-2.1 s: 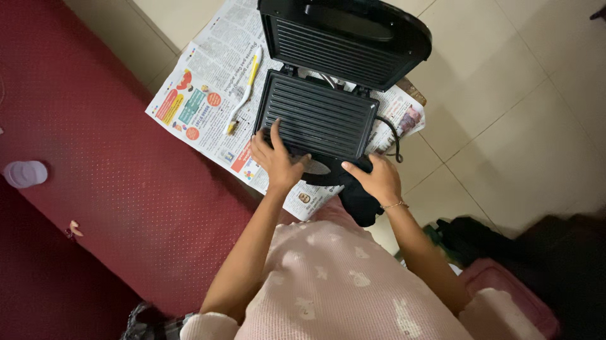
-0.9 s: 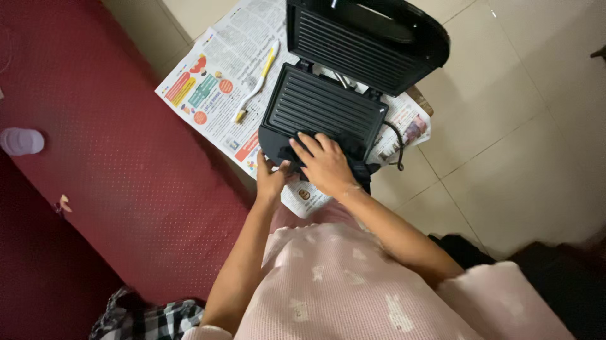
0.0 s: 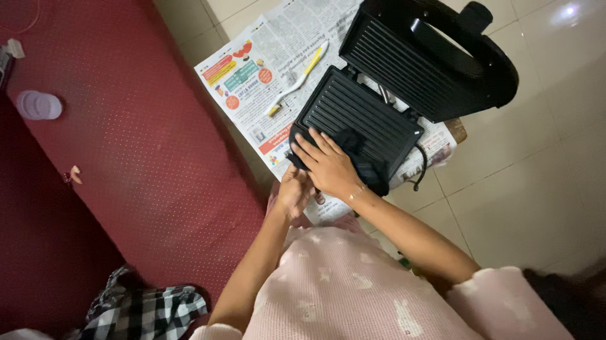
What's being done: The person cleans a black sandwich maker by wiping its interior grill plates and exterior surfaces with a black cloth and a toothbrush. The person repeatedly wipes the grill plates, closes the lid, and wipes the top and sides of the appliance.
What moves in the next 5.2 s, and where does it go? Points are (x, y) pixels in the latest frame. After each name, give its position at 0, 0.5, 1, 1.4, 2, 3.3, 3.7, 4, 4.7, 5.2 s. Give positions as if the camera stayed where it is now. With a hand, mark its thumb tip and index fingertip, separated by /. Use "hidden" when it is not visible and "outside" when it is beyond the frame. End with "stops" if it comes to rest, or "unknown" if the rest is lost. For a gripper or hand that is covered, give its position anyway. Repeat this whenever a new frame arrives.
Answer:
black sandwich maker: (379, 99) (380, 103) (386, 102) (385, 106) (389, 105) (382, 104) (390, 115) (393, 129) (365, 137) (366, 134)
black cloth: (350, 156) (403, 207) (408, 183) (449, 222) (397, 235) (418, 209) (501, 172) (474, 185) (439, 206) (416, 229)
left hand: (307, 166)/(311, 154) (292, 152)/(302, 150) (347, 152)/(337, 127) (355, 155)/(343, 127) (354, 154)/(342, 126) (319, 147)/(296, 126) (323, 143)/(300, 123) (328, 116)/(317, 102) (334, 172)/(314, 158) (334, 176)/(299, 150)
right hand: (308, 167)/(296, 145) (408, 201)/(401, 182) (364, 172)/(367, 155) (422, 205)/(427, 192) (399, 192)/(400, 187) (412, 195)/(416, 195) (516, 125)/(555, 94) (479, 128)/(492, 111) (390, 206)/(398, 184) (395, 217)/(404, 194)

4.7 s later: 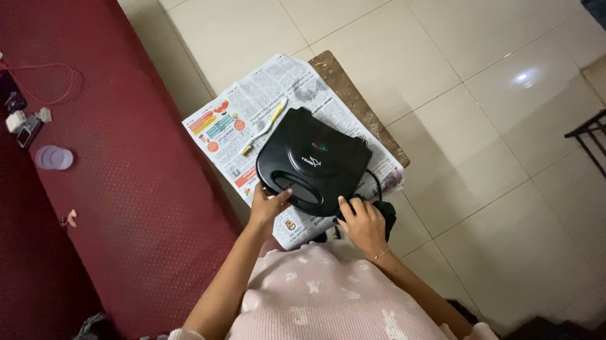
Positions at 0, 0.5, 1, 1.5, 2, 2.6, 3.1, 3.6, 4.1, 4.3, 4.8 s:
black sandwich maker: (314, 162) (318, 162) (320, 160) (331, 163) (330, 164) (313, 158) (317, 160) (313, 165) (316, 169) stops
black cloth: (379, 215) (358, 235) (317, 197) (292, 193) (299, 184) (310, 199) (313, 201) (317, 182) (333, 178) (340, 197) (358, 200)
left hand: (289, 192)/(275, 183) (294, 199)/(264, 178) (299, 203)/(273, 190) (295, 204)/(291, 192) (299, 203)/(288, 190) (290, 192)/(263, 170) (293, 147)/(282, 129) (294, 147)/(290, 131) stops
right hand: (339, 219)/(341, 198) (341, 226)/(346, 206) (311, 171)/(314, 151) (282, 178)/(267, 167) (268, 187)/(255, 173) (303, 168)/(309, 148) (304, 169)/(305, 151) (310, 140)/(313, 126) (301, 140)/(309, 124) (303, 171)/(307, 153) (319, 183)/(333, 163)

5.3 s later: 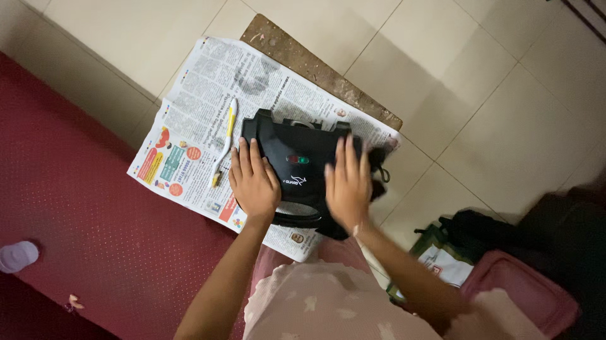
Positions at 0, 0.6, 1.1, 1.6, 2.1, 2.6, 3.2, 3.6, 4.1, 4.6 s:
black sandwich maker: (297, 170) (300, 173) (298, 175) (298, 174) (297, 174) (293, 173) (290, 175) (290, 170) (299, 178) (302, 185)
black cloth: (360, 189) (338, 208) (359, 194) (359, 190) (326, 236) (341, 177) (275, 158) (276, 161) (298, 218) (328, 223)
left hand: (265, 161)/(252, 141) (266, 163)/(254, 144) (265, 165)/(253, 146) (265, 165)/(252, 146) (262, 165)/(246, 144) (239, 190)/(227, 182) (252, 202)/(237, 186) (258, 199)/(230, 188) (246, 218)/(237, 178) (305, 167)/(289, 134)
right hand: (327, 167)/(342, 142) (278, 211)/(282, 181) (340, 146)/(348, 120) (330, 150)/(338, 125) (343, 202)/(360, 186) (366, 149)/(364, 128) (217, 152)/(220, 143) (221, 159)/(230, 153) (240, 228)/(229, 208) (284, 244)/(265, 235)

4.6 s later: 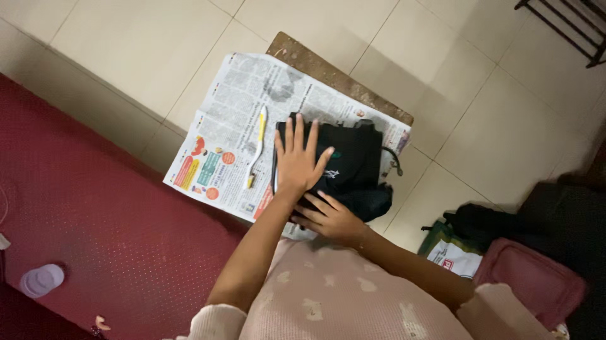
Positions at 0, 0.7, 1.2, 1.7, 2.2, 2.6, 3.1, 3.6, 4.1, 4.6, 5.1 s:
black sandwich maker: (329, 166) (332, 156) (329, 160) (324, 162) (327, 157) (331, 156) (337, 164) (344, 159) (351, 145) stops
black cloth: (355, 203) (368, 196) (378, 179) (364, 202) (376, 192) (387, 195) (389, 189) (391, 178) (372, 171) (375, 167) (388, 162)
left hand: (331, 149)/(315, 119) (327, 140)/(315, 113) (323, 145)/(313, 116) (321, 146)/(304, 118) (296, 157)/(277, 161) (293, 148)/(268, 148) (291, 151)/(294, 149) (310, 149)/(305, 144) (326, 123)/(318, 124) stops
right hand: (314, 226)/(296, 217) (338, 219)/(329, 201) (365, 185)/(372, 163) (363, 178)/(369, 173) (372, 160)/(372, 157) (385, 154)/(378, 148) (392, 147)/(380, 153) (402, 136)/(397, 134) (380, 169)/(387, 156) (357, 162)/(354, 146) (370, 144)/(375, 130)

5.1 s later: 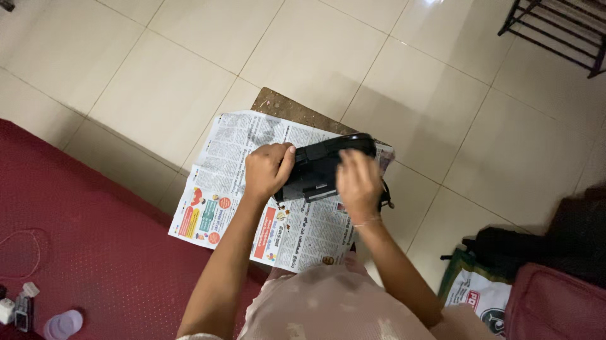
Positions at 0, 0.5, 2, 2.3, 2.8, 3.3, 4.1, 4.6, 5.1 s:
black cloth: (358, 179) (358, 195) (342, 202) (358, 189) (350, 206) (365, 186) (354, 173) (346, 150) (364, 172)
left hand: (293, 149)/(292, 150) (291, 146)/(290, 150) (285, 147)/(290, 152) (294, 150)/(290, 150) (294, 149)/(289, 150) (292, 150)/(289, 150) (285, 148)/(283, 161) (280, 153)/(290, 163) (278, 153)/(285, 153)
right hand: (340, 164)/(342, 151) (313, 173)/(317, 161) (281, 202)/(276, 192) (360, 194)/(353, 170) (353, 189)/(350, 176) (373, 176)/(369, 163) (301, 157)/(301, 146) (345, 144)/(341, 141) (378, 137)/(377, 138)

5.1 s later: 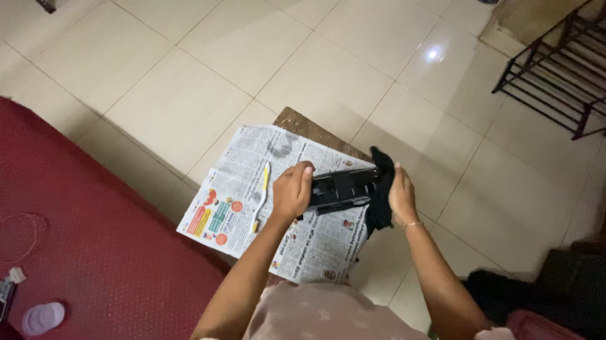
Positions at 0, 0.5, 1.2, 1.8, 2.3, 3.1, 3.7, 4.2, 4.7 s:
black sandwich maker: (341, 189) (341, 189) (341, 190) (340, 186) (344, 178) (356, 212) (354, 185) (340, 185) (335, 186)
black cloth: (381, 194) (350, 184) (349, 221) (346, 217) (362, 231) (401, 249) (416, 191) (446, 241) (333, 223)
left hand: (308, 167)/(312, 168) (311, 164)/(312, 162) (331, 196)/(315, 175) (330, 183)/(315, 167) (336, 172)/(320, 154) (359, 216)/(353, 202) (356, 166)/(342, 153) (336, 158)/(317, 151) (325, 158)/(303, 161)
right hand: (397, 163)/(395, 163) (337, 181)/(333, 167) (339, 224)/(332, 212) (349, 218)/(351, 208) (338, 225)/(330, 213) (387, 236)/(405, 208) (416, 170)/(434, 155) (470, 212)/(472, 196) (323, 209)/(312, 203)

